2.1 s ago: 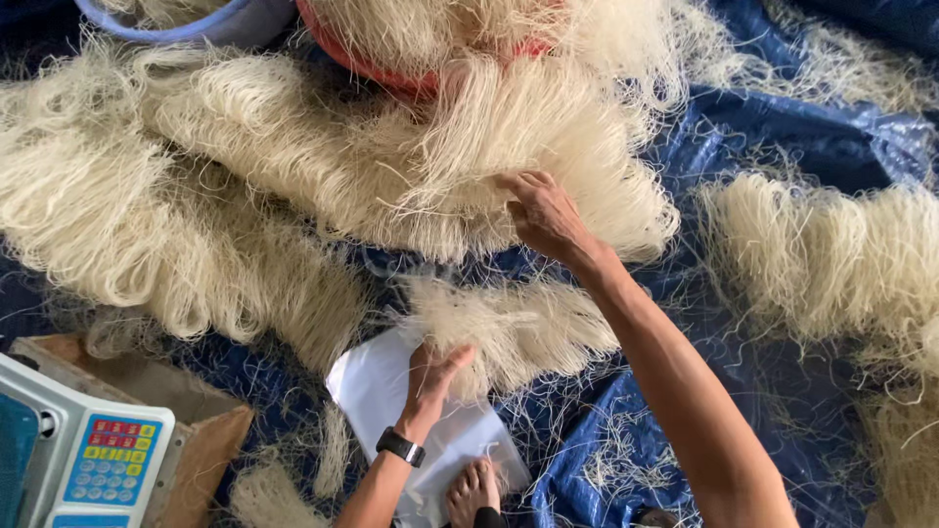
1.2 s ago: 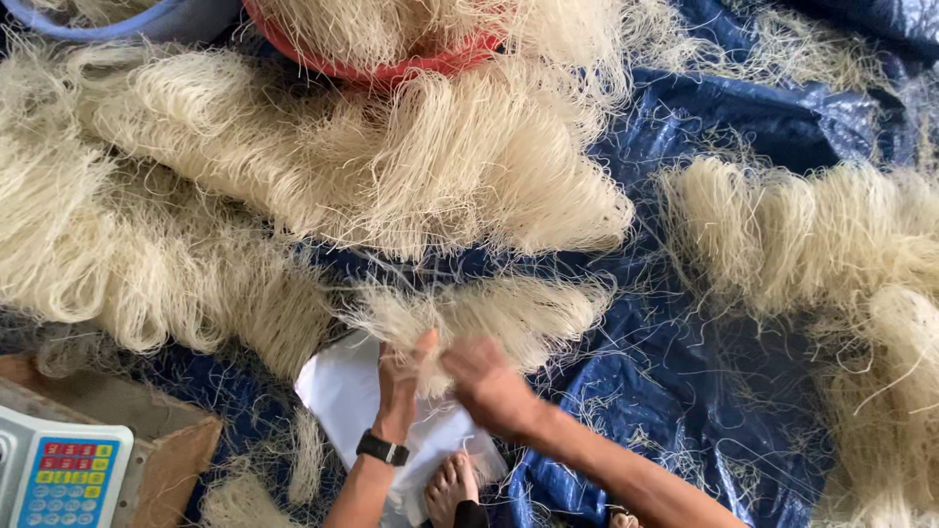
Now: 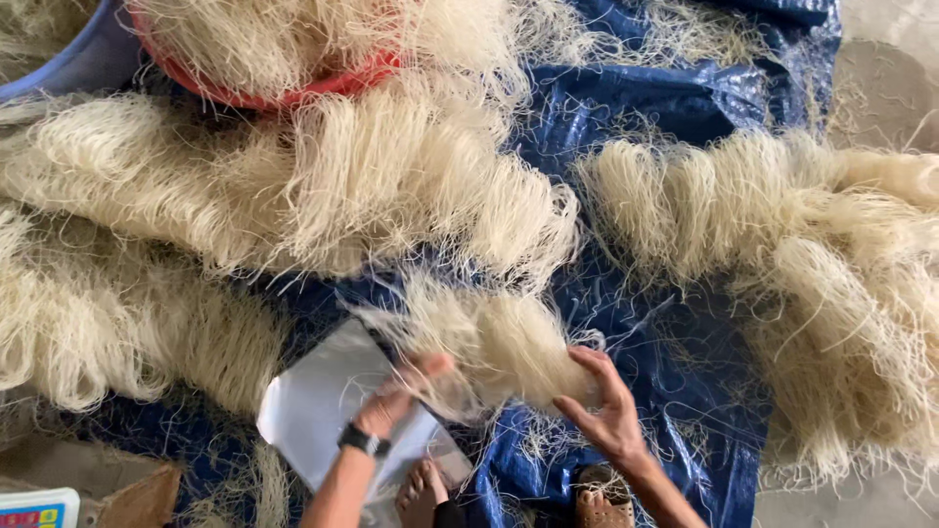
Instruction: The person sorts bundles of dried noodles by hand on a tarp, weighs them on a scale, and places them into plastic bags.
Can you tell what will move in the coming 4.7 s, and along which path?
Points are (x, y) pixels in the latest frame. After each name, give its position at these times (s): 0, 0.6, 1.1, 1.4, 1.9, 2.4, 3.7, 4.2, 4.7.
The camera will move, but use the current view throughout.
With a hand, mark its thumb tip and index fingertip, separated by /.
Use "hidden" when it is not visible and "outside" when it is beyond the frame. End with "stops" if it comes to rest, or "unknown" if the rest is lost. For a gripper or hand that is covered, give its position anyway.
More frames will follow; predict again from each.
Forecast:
bundle of dried noodles: (491, 345) (500, 335) (470, 341) (472, 340) (467, 331) (453, 328) (438, 317) (460, 331) (460, 331)
small tuft of straight noodles: hidden hidden hidden hidden hidden hidden hidden (580, 400) (619, 414)
left hand: (426, 375)/(437, 357) (506, 365)/(497, 366) (514, 426)/(523, 376) (512, 407)/(528, 390) (524, 415)/(515, 378) (518, 396)/(510, 372) (525, 389)/(517, 350) (570, 453)/(564, 440) (592, 448)/(588, 460)
right hand: (554, 398)/(566, 352) (556, 286)/(560, 286) (525, 206)/(528, 215) (576, 377)/(575, 373) (546, 390)/(545, 375) (524, 373)/(533, 368) outside/(575, 495) (578, 459)/(591, 460) (628, 479)/(620, 482)

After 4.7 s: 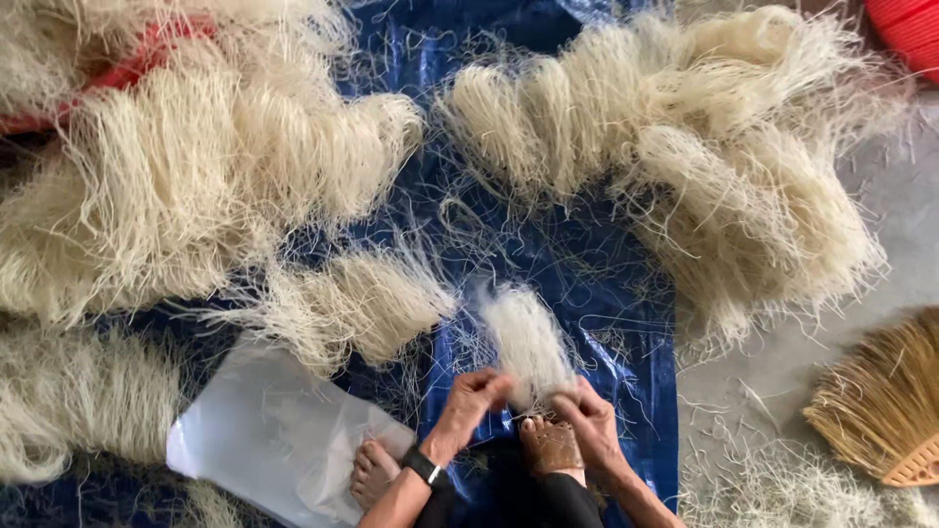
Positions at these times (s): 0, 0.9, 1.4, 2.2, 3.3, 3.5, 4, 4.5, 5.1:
small tuft of straight noodles: (525, 345) (553, 353) (548, 354) (553, 358) (530, 366) stops
left hand: (510, 383)/(510, 395) (489, 372)/(497, 388) (490, 374)/(493, 393) (566, 440)/(566, 386) outside outside outside outside outside
right hand: (553, 399)/(548, 404) (580, 391)/(572, 394) (564, 390)/(556, 402) (592, 407)/(575, 413) unknown

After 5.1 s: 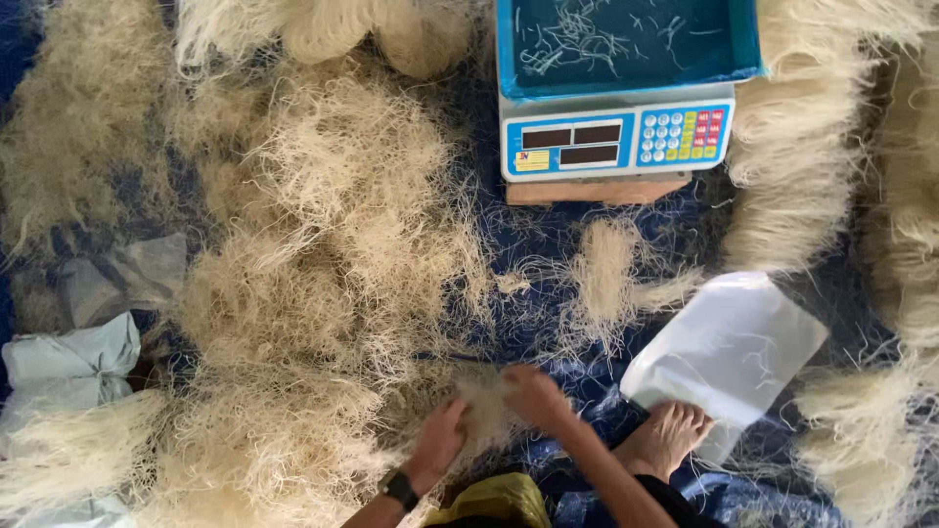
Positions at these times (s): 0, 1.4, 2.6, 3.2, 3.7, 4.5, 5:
tangled clump of broken noodles: (481, 408) (493, 380) (480, 396) (493, 335) (507, 353) (519, 322) (763, 267)
left hand: (468, 424)/(478, 405) (497, 385)/(504, 363) (489, 436)/(464, 394) (484, 383)/(479, 350) (480, 328)/(493, 293) (503, 384)/(489, 393) unknown
right hand: (512, 390)/(509, 388) (525, 393)/(533, 359) (495, 409)/(506, 382) (507, 382)/(514, 332) (525, 402)/(505, 344) (554, 343)/(561, 306) (787, 307)/(797, 258)

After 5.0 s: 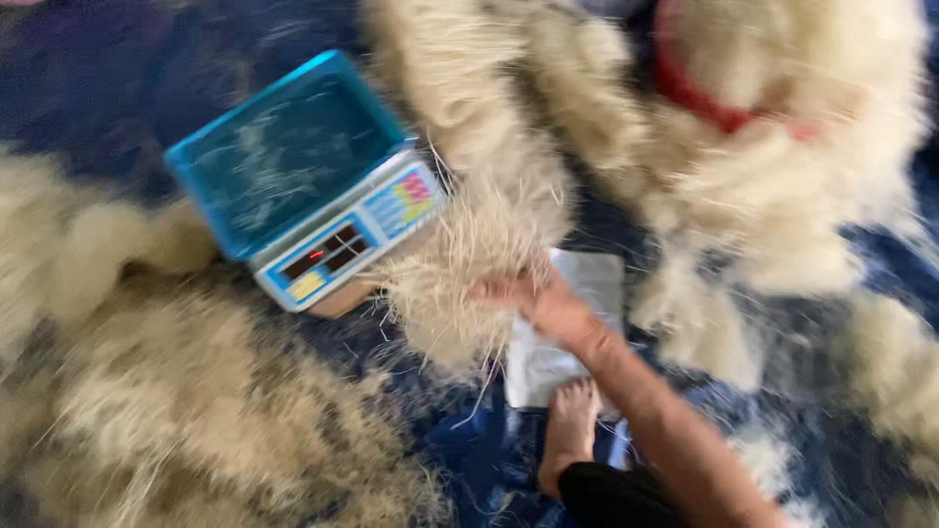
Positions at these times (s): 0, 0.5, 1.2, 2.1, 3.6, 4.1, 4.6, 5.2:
bundle of dried noodles: (701, 323) (701, 323) (701, 323) (700, 307) (680, 298) (677, 298) (680, 298) (685, 308)
tangled clump of broken noodles: (467, 271) (855, 410) (783, 486) (774, 490) stops
small tuft of straight noodles: hidden hidden hidden (722, 348) (698, 331) (726, 327) outside outside
right hand: (482, 294)/(482, 252) (864, 419)/(880, 372) (801, 508)/(827, 517) (721, 389)/(735, 381) (678, 360)/(680, 371) (716, 355)/(715, 362) outside outside

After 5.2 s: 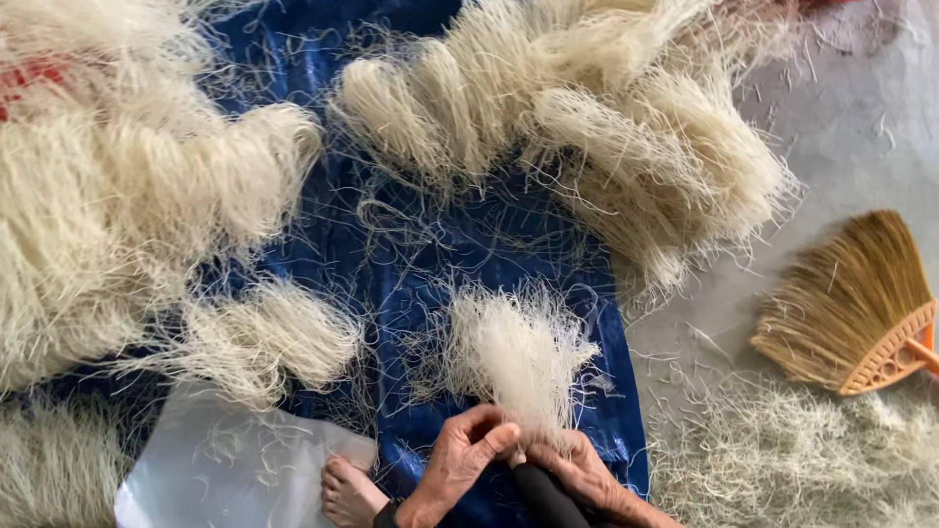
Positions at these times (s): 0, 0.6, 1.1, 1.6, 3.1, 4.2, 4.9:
small tuft of straight noodles: (531, 374) (525, 369) (518, 354) (516, 345) (490, 341) stops
left hand: (515, 428)/(514, 426) (503, 416)/(502, 430) (507, 416)/(501, 404) (546, 439)/(547, 388) (349, 499)/(317, 483) (339, 493)/(328, 503) (348, 495)/(326, 498)
right hand: (530, 443)/(519, 465) (525, 431)/(528, 456) (558, 408)/(530, 419) (569, 419)/(568, 392) (464, 430)/(467, 435) (359, 465)/(344, 446) (353, 459)/(339, 449)

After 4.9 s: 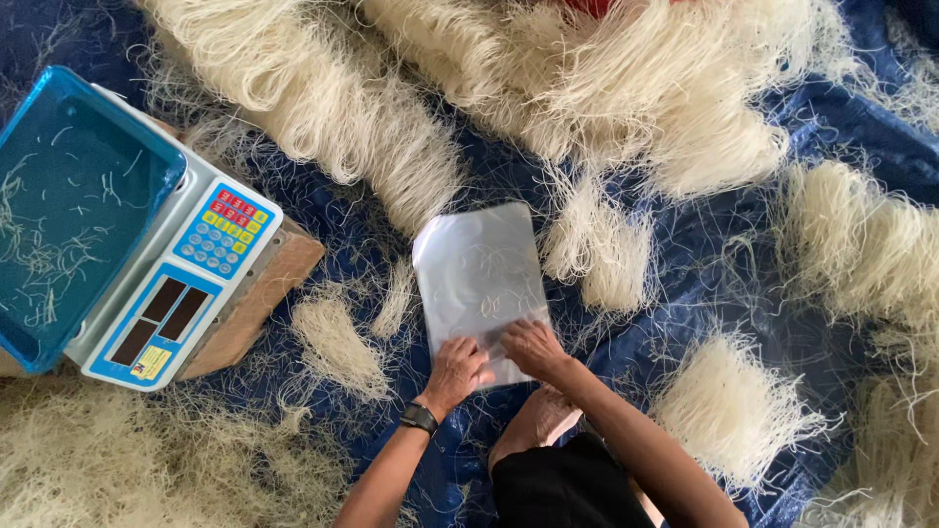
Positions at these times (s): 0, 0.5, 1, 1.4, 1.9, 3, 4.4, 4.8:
left hand: (490, 377)/(482, 363) (494, 365)/(476, 363) (490, 361)/(492, 352) (507, 381)/(489, 349) (499, 382)/(479, 358) (482, 348)/(481, 349) (494, 357)/(479, 347) (475, 346)/(474, 351)
right hand: (503, 361)/(507, 346) (503, 369)/(508, 352) (509, 345)/(515, 341) (507, 375)/(504, 341) (511, 386)/(504, 348) (502, 342)/(512, 339) (488, 352)/(498, 344) (495, 338)/(505, 340)

